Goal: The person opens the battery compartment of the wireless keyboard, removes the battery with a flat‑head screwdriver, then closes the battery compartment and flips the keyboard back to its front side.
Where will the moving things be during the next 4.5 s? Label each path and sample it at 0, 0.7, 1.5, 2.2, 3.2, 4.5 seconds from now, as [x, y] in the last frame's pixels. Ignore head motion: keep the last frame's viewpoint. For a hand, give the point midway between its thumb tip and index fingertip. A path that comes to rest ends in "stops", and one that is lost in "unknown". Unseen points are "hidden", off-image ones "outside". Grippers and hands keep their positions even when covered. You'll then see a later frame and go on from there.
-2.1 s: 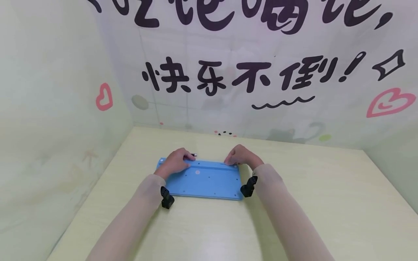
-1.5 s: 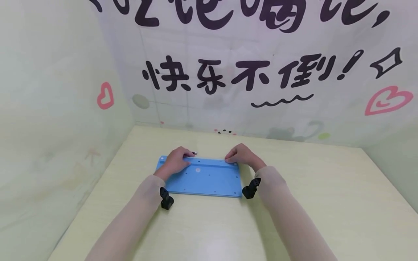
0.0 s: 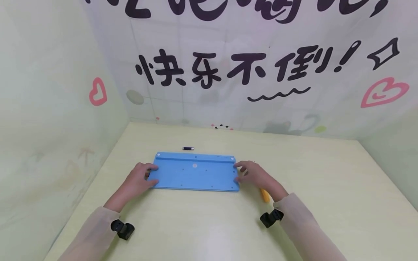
left hand: [157, 175] [156, 174] [156, 174] [155, 174] [157, 172] [152, 164]

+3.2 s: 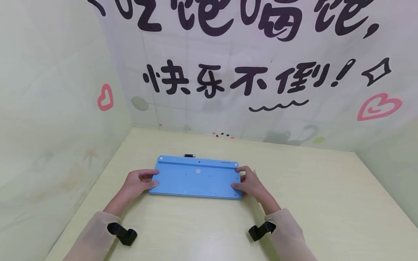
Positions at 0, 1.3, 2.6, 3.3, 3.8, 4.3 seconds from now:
blue wireless keyboard: [197, 178] [197, 173] [196, 173] [192, 171] stops
left hand: [158, 178] [155, 170] [159, 166] [155, 157] [154, 156] [152, 155]

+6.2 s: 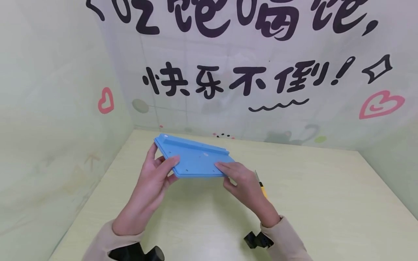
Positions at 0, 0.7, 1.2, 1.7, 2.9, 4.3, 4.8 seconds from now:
blue wireless keyboard: [199, 159] [204, 149] [216, 139] [222, 134] [238, 122] [229, 139] [227, 148]
left hand: [167, 148] [178, 128] [198, 119] [205, 129] [203, 158] [185, 162] [180, 162]
right hand: [221, 172] [225, 166] [230, 161] [230, 156] [239, 141] [265, 135] [280, 135]

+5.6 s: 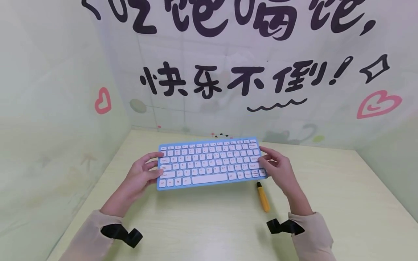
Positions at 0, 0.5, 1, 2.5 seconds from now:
blue wireless keyboard: [211, 164] [206, 175] [203, 182] [199, 186]
left hand: [163, 163] [162, 167] [162, 174] [159, 177]
right hand: [261, 153] [253, 169] [246, 179] [239, 185]

